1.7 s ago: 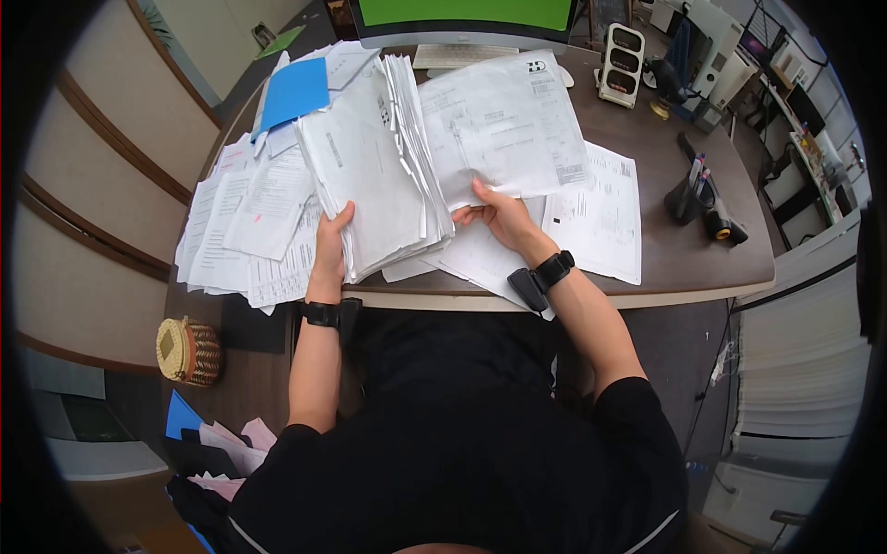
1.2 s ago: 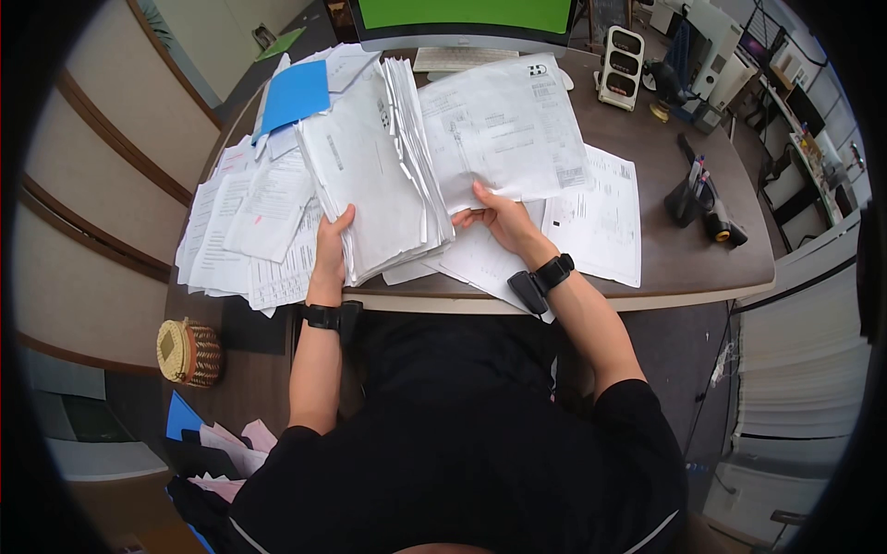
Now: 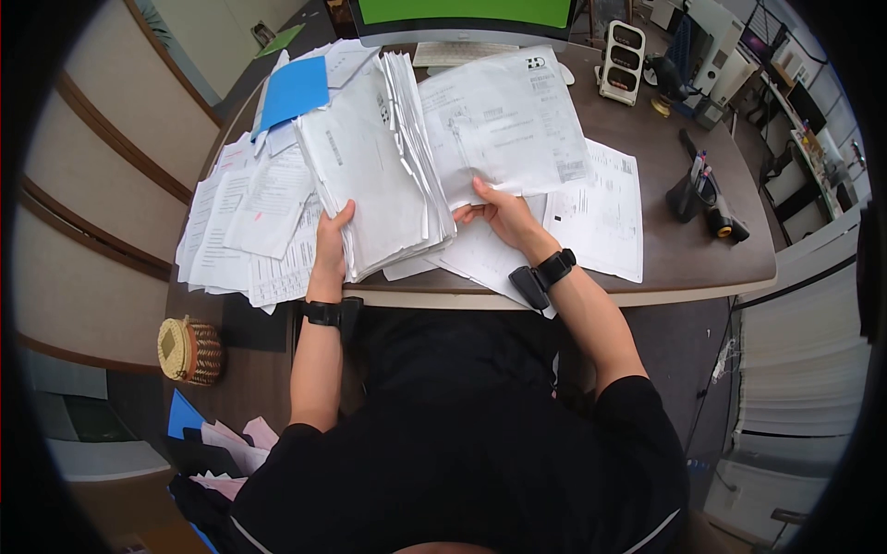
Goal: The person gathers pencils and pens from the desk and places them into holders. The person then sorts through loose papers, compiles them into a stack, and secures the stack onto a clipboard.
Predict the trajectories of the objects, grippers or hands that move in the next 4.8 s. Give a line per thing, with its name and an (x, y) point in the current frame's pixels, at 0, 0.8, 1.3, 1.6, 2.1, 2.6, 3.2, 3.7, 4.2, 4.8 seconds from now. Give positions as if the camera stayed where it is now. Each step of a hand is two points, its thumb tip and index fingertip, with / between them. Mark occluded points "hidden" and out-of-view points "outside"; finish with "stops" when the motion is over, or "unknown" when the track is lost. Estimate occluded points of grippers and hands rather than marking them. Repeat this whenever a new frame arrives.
thick stack of white papers: (373, 162) (374, 163) (374, 163) (374, 164) (374, 164) (375, 163) (415, 163) (364, 149) (307, 164) (284, 199)
printed sheet with a small black square: (597, 211) (597, 211) (597, 211) (597, 211) (597, 211) (597, 211) (597, 211) (597, 211) (592, 202) (582, 146)
right hand: (476, 180)/(457, 186) (475, 180)/(457, 188) (475, 180)/(457, 187) (475, 181)/(457, 188) (475, 194)/(457, 194) (480, 194)/(467, 186) (480, 201)/(469, 196) (537, 166)/(538, 152) (623, 217)/(650, 222) (620, 167)/(624, 163)

